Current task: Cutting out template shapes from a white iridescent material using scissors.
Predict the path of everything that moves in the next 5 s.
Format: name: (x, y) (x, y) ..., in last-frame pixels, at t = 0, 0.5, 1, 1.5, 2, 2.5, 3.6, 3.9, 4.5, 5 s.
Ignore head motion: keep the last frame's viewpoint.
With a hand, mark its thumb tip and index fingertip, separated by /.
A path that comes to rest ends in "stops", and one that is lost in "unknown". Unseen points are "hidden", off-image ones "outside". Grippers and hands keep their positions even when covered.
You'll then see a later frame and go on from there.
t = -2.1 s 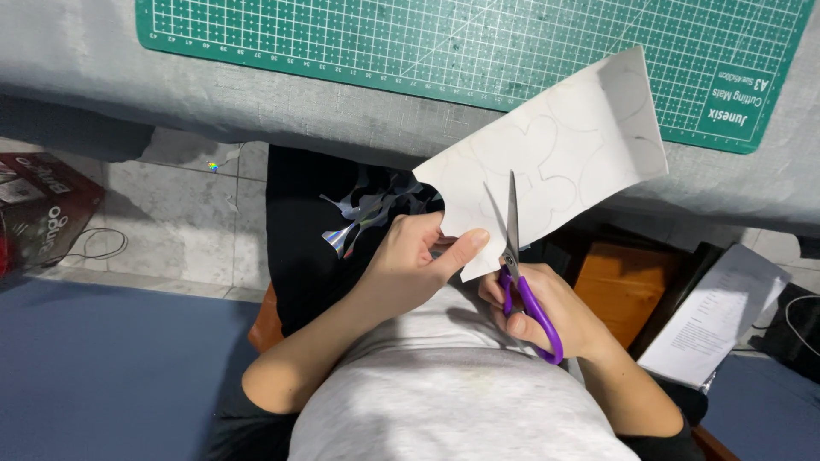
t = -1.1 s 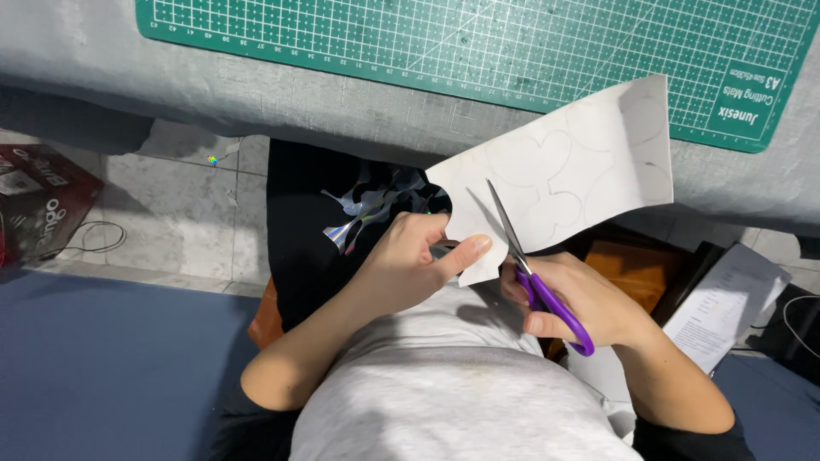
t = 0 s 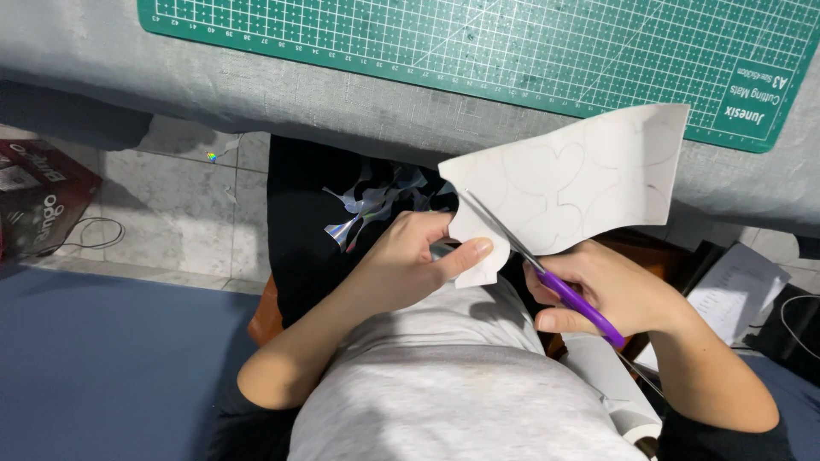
purple-handled scissors: (542, 273) (538, 274) (540, 271) (547, 269) (551, 269) (550, 263) (514, 262) (513, 262) (512, 262) (522, 257)
white sheet with traced shapes: (566, 182) (575, 187) (576, 185) (578, 190) (580, 192) (577, 188) (575, 168) (576, 168) (575, 168) (587, 157)
left hand: (487, 248)/(453, 263) (488, 239)/(465, 245) (488, 239)/(467, 251) (490, 242)/(476, 251) (491, 246)/(482, 251) (489, 235)/(476, 237) (486, 228)/(452, 247) (487, 229)/(458, 247) (487, 217)/(458, 227) (500, 220)/(501, 210)
right hand: (540, 331)/(566, 304) (547, 334)/(548, 304) (548, 337)/(564, 295) (547, 335)/(581, 294) (551, 335)/(584, 295) (549, 329)/(582, 292) (511, 325)/(499, 300) (503, 323)/(495, 300) (497, 317)/(506, 303) (508, 327)/(489, 294)

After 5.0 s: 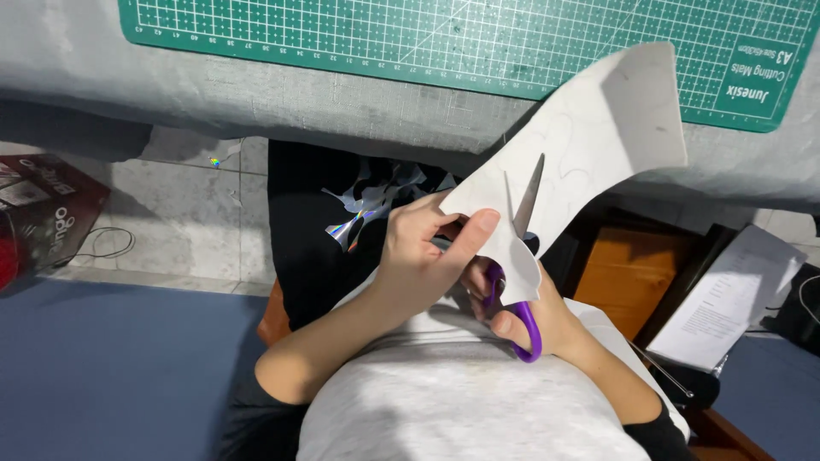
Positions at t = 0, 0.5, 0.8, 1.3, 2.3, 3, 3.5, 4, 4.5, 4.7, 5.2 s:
purple-handled scissors: (516, 256) (514, 251) (515, 245) (516, 246) (520, 243) (523, 247) (517, 246) (522, 261) (518, 237) (520, 238) (524, 248)
white sheet with traced shapes: (577, 154) (578, 149) (577, 132) (576, 128) (576, 135) (573, 148) (565, 141) (573, 143) (583, 145) (580, 147) (582, 155)
left hand: (492, 220)/(493, 210) (491, 216)/(492, 204) (493, 215)/(491, 219) (492, 213)/(494, 221) (492, 204)/(492, 219) (490, 208)/(484, 225) (475, 187)/(475, 192) (475, 184)/(469, 189) (485, 191)/(488, 199) (485, 192)/(490, 196) (484, 198)/(488, 203)
right hand: (501, 329)/(486, 295) (497, 320)/(488, 291) (498, 311)/(476, 289) (509, 307)/(479, 287) (510, 308)/(488, 287) (506, 316)/(509, 301) (514, 325)/(485, 296) (534, 329)/(503, 312) (517, 309)/(478, 288) (521, 312)/(485, 296) (519, 315)/(498, 284)

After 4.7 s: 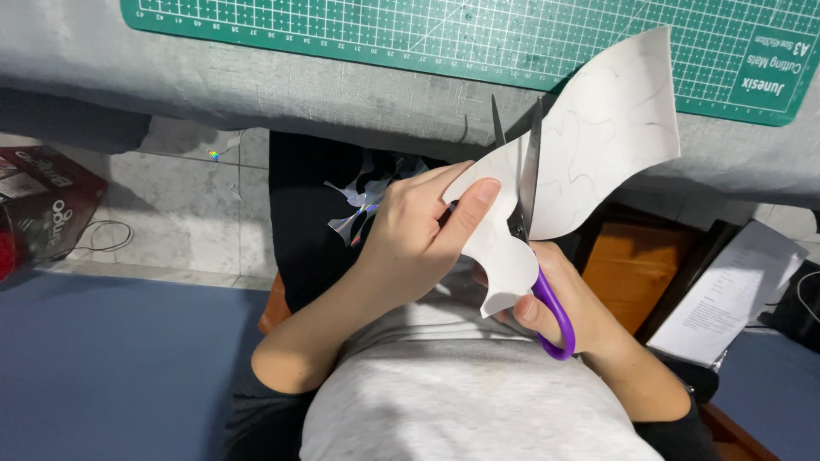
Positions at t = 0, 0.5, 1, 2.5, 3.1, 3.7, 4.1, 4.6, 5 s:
purple-handled scissors: (527, 234) (531, 244) (534, 241) (546, 233) (554, 231) (559, 229) (558, 223) (524, 217) (528, 192)
white sheet with traced shapes: (592, 141) (594, 148) (605, 146) (622, 166) (616, 169) (624, 166) (616, 166) (612, 170) (631, 158)
left hand: (493, 187)/(497, 190) (492, 193)/(495, 197) (493, 199)/(495, 209) (492, 202)/(500, 199) (498, 208)/(501, 216) (498, 208)/(471, 238) (495, 196)/(480, 224) (494, 186)/(503, 202) (501, 159)/(504, 188)
right hand: (528, 309)/(490, 292) (526, 312)/(503, 280) (544, 316)/(534, 284) (546, 315)/(564, 267) (566, 320)/(574, 261) (559, 313)/(590, 258) (555, 304)/(588, 254) (519, 305)/(494, 252) (512, 286)/(485, 226)

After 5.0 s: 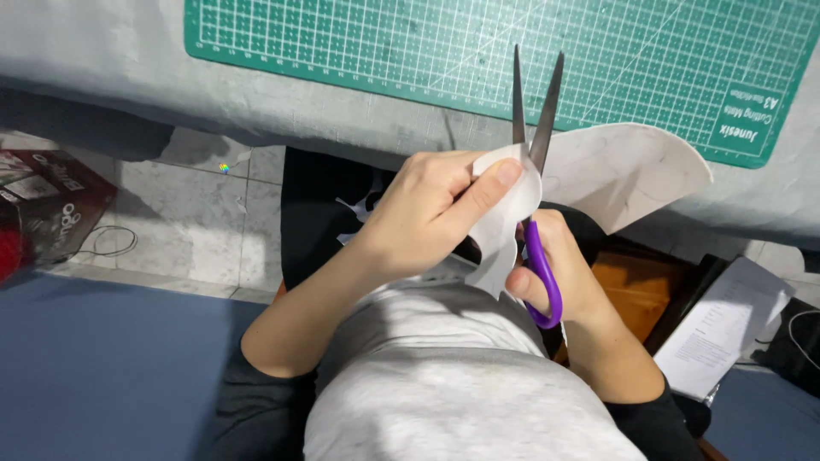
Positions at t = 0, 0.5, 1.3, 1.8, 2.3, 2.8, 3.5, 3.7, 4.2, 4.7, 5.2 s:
purple-handled scissors: (532, 205) (569, 140) (629, 153) (516, 248) (524, 243) (527, 240) (535, 235) (540, 235) stops
white sheet with traced shapes: (623, 173) (633, 112) (612, 100) stops
wavy white cut-out strip: hidden (526, 155) (458, 194) (446, 192) (446, 202) (447, 202) (491, 112) (517, 110) stops
left hand: (512, 169)/(511, 199) (542, 108)/(510, 153) (533, 245)/(530, 186) (506, 189)/(506, 186) (506, 199)/(508, 194) (508, 201)/(509, 193) (509, 181)/(473, 194) (515, 184)/(478, 184) (518, 183)/(479, 189) (517, 189)/(486, 186) (518, 189)/(498, 183)
right hand: (518, 285)/(490, 237) (534, 198)/(525, 206) (539, 192)/(547, 192) (486, 317)/(489, 271) (496, 314)/(494, 271) (485, 302)/(506, 280) (497, 303)/(520, 270) (513, 314)/(524, 263) (517, 324)/(525, 266) (508, 316)/(532, 274) (508, 313)/(534, 278)

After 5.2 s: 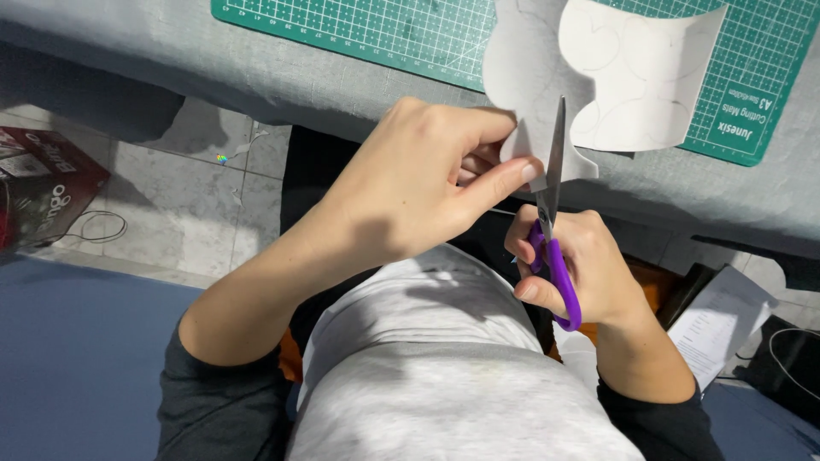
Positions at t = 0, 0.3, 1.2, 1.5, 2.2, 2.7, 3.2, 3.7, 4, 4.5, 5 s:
wavy white cut-out strip: (533, 86) (512, 91) (484, 120) (484, 108) (488, 107) (498, 110) (500, 109) (518, 101) (527, 107) (533, 111) (553, 112)
left hand: (530, 165)/(508, 162) (525, 166)/(491, 178) (523, 180)/(498, 208) (519, 171)/(481, 210) (524, 172)/(508, 194) (522, 178)/(502, 202) (515, 181)/(474, 201) (516, 167)/(484, 188) (517, 173)/(493, 197) (513, 178)/(467, 193) (525, 181)/(515, 180)
right hand: (512, 294)/(535, 263) (517, 297)/(518, 260) (522, 300)/(491, 259) (512, 298)/(506, 270) (528, 294)/(511, 265) (531, 303)/(506, 254) (528, 303)/(519, 268) (523, 296)/(520, 266) (528, 298)/(520, 258) (525, 302)/(537, 273) (535, 304)/(523, 254)

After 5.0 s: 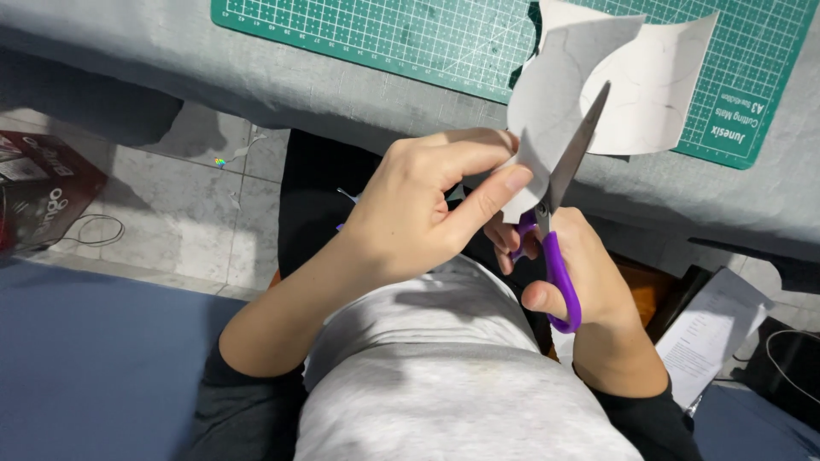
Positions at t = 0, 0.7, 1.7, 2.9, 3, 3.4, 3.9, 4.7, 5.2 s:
purple-handled scissors: (545, 218) (550, 230) (555, 232) (541, 227) (535, 227) (534, 227) (535, 225) (533, 223) (529, 217)
wavy white cut-out strip: (551, 113) (559, 128) (559, 152) (548, 144) (548, 146) (542, 152) (543, 152) (541, 169) (543, 176)
left hand: (524, 181)/(514, 180) (512, 193)/(507, 183) (511, 206)/(512, 196) (515, 184)/(513, 179) (521, 189)/(521, 191) (520, 193)/(519, 190) (518, 192)/(518, 195) (528, 169)/(514, 180) (529, 171)/(505, 193)
right hand: (534, 303)/(521, 254) (536, 311)/(546, 272) (537, 314)/(572, 270) (507, 299)/(519, 263) (502, 298)/(503, 259) (508, 303)/(491, 245) (501, 293)/(499, 262) (509, 305)/(478, 238) (505, 303)/(479, 197)

